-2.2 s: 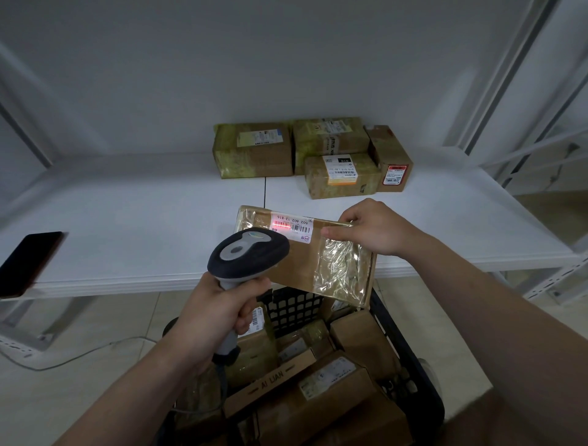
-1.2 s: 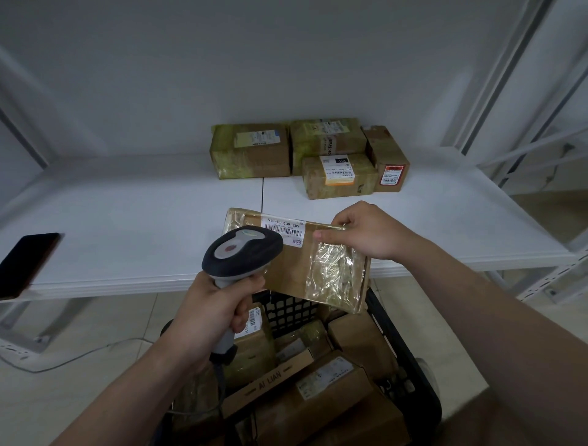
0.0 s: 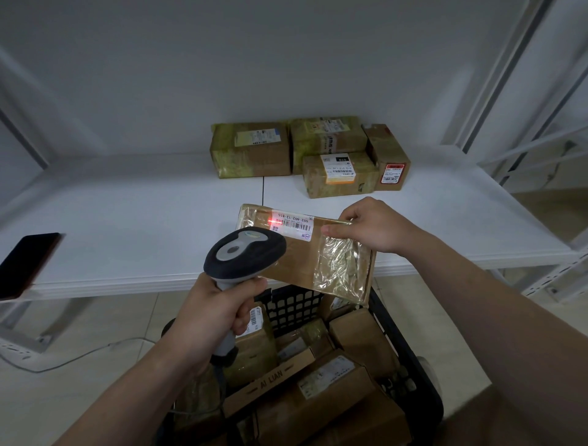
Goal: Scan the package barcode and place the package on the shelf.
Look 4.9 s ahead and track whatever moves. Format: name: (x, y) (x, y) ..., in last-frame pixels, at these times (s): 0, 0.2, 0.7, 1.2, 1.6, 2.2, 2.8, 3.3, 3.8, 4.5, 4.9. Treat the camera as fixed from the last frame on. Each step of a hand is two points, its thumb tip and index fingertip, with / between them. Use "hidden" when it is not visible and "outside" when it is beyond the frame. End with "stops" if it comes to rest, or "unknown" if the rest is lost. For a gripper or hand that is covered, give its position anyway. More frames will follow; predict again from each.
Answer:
black and gray barcode scanner: (243, 257) (244, 257) (243, 256) (234, 253) (225, 249) (214, 235) (205, 225) (198, 236) (167, 239) (208, 234) (232, 235)
flat tape-wrapped package: (306, 253) (306, 253) (306, 253) (300, 246) (286, 237) (272, 214) (259, 185) stops
small box with 010 label: (251, 348) (251, 348) (251, 348) (251, 348) (251, 348) (251, 348) (251, 348) (251, 348) (247, 343) (266, 299) (321, 203)
left hand: (264, 280)/(251, 301) (264, 280)/(250, 302) (262, 281)/(249, 302) (254, 275)/(244, 295) (250, 269)/(236, 292) (236, 255)/(230, 268) (226, 247)/(216, 265) (218, 259)/(202, 271) (185, 266)/(162, 278) (231, 263)/(217, 277) (267, 250)/(251, 273)
right hand: (320, 226)/(338, 238) (321, 226)/(339, 237) (320, 227)/(338, 237) (324, 224)/(332, 223) (308, 243)/(318, 219) (264, 266)/(264, 229) (263, 225)/(258, 197) (231, 310)/(237, 304) (235, 327)/(254, 315) (274, 293)/(285, 272) (337, 214)/(345, 208)

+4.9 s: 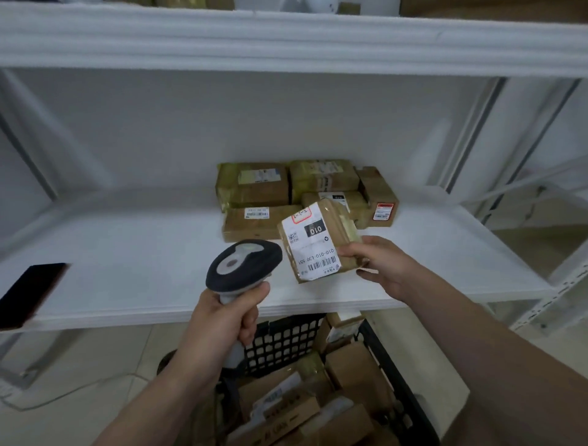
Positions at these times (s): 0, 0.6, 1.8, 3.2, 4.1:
black and gray barcode scanner: (243, 269) (280, 266) (264, 277) (273, 280) (273, 280)
small box with 010 label: (319, 239) (326, 220) (315, 226) (323, 228) (323, 228)
left hand: (273, 283)/(258, 304) (306, 286)/(294, 301) (287, 301)/(277, 318) (296, 304)/(282, 324) (296, 305)/(282, 323)
right hand: (334, 251)/(341, 245) (339, 240)/(345, 227) (327, 247)/(329, 235) (336, 248)/(335, 238) (336, 249)/(334, 238)

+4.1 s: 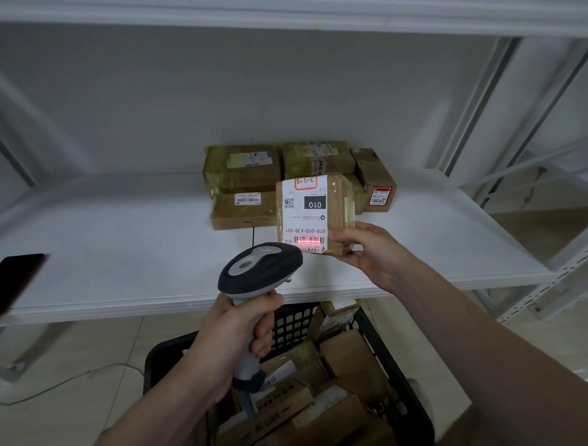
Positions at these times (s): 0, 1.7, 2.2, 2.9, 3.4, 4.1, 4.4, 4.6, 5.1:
black and gray barcode scanner: (259, 272) (201, 253) (121, 238) (109, 233) (115, 205) (149, 194) (157, 196) (168, 201) (176, 203)
flat tape-wrapped package: (248, 210) (248, 210) (248, 210) (248, 210) (217, 202) (228, 188) (215, 182) stops
small box with 010 label: (315, 214) (284, 252) (208, 245) (154, 203) (128, 199) stops
left hand: (284, 299)/(269, 319) (227, 273)/(220, 284) (146, 259)/(135, 271) (138, 251)/(114, 272) (136, 221)/(124, 241) (165, 208)/(151, 230) (175, 211)/(160, 228) (184, 216)/(171, 231) (194, 216)/(179, 234)
right hand: (330, 236)/(327, 225) (301, 247)/(297, 257) (240, 254)/(245, 237) (174, 245)/(153, 215) (160, 225)/(159, 218) (212, 210)/(216, 196) (234, 185)/(236, 153) (237, 189)/(238, 158) (245, 187)/(239, 157)

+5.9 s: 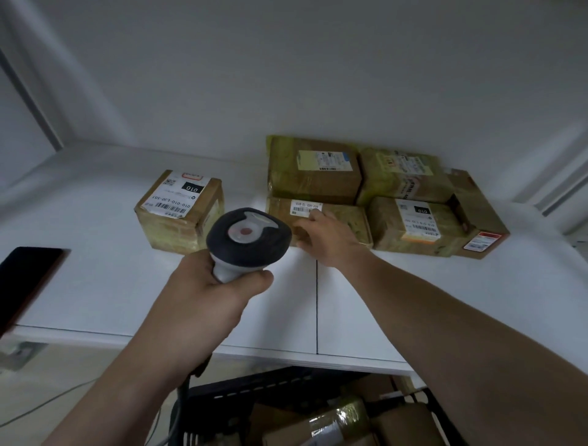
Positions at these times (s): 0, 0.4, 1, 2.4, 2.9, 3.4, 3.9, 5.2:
black and gray barcode scanner: (248, 242) (203, 224) (151, 198) (217, 273) (350, 445) (348, 444) (361, 427) (392, 431)
small box with 010 label: (180, 210) (180, 210) (216, 162) (245, 167) stops
thin AI LIAN cardboard box: outside outside outside outside outside outside outside (475, 347)
left hand: (269, 275)/(245, 295) (231, 259)/(205, 281) (184, 229)/(167, 257) (256, 310)/(230, 345) outside outside outside outside
right hand: (299, 239)/(299, 226) (237, 212)/(234, 193) (226, 214)/(221, 190) (257, 320)/(262, 264) outside outside outside/(451, 445) (520, 309)/(509, 327)

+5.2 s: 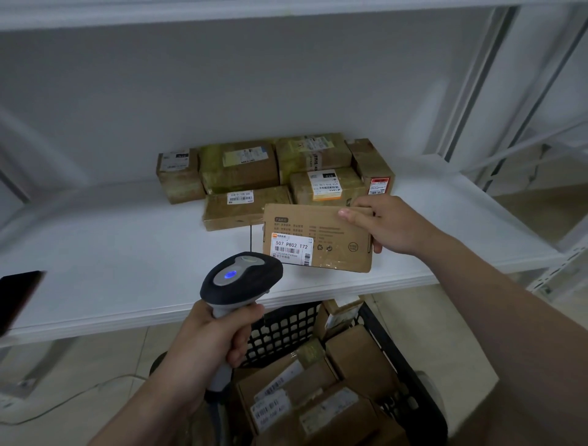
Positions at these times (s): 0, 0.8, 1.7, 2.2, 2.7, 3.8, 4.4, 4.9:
black and gray barcode scanner: (240, 282) (227, 274) (216, 264) (206, 262) (78, 257) (92, 264) (216, 283) (239, 279)
thin AI LIAN cardboard box: (318, 238) (305, 250) (290, 258) (277, 269) (193, 272) (178, 218) (180, 224) (180, 224)
brown box with large white label: (326, 416) (326, 416) (326, 416) (326, 416) (326, 416) (326, 416) (326, 416) (315, 403)
left hand: (262, 308)/(240, 337) (253, 299)/(241, 316) (238, 286)/(227, 306) (232, 286)/(218, 309) (120, 273)/(109, 286) (114, 285)/(107, 309) (233, 310)/(219, 320) (254, 306)/(241, 312)
right hand: (342, 207)/(346, 223) (328, 243)/(338, 237) (297, 284)/(292, 252) (294, 304)/(281, 256) (214, 298)/(205, 270) (205, 255)/(191, 232) outside/(281, 401) outside/(305, 398)

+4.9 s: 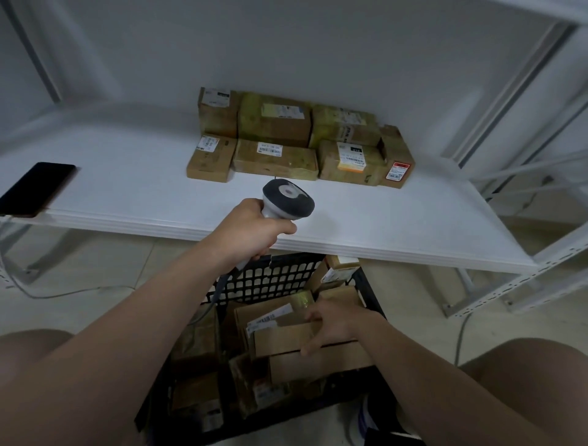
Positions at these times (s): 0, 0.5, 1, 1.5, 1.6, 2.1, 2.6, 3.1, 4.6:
black and gray barcode scanner: (288, 200) (282, 179) (289, 183) (299, 188) (299, 188) (297, 190) (302, 195) (299, 192) (287, 183)
brown box with large white label: (299, 338) (316, 271) (334, 205) (329, 198) (328, 197) (348, 204) (324, 200) (318, 201) (306, 217)
left hand: (294, 225)/(283, 227) (291, 203)/(281, 209) (307, 206)/(289, 222) (321, 209)/(299, 223) (321, 211)/(300, 223) (317, 213)/(296, 227) (317, 219)/(302, 232) (321, 214)/(303, 228) (306, 204)/(299, 213)
right hand: (298, 356)/(300, 324) (324, 257)/(319, 242) (370, 166)/(362, 167) (365, 176)/(368, 170) (367, 178)/(371, 167) (355, 172)/(371, 143) (344, 200)/(357, 169) (335, 201)/(349, 173) (326, 200)/(340, 175)

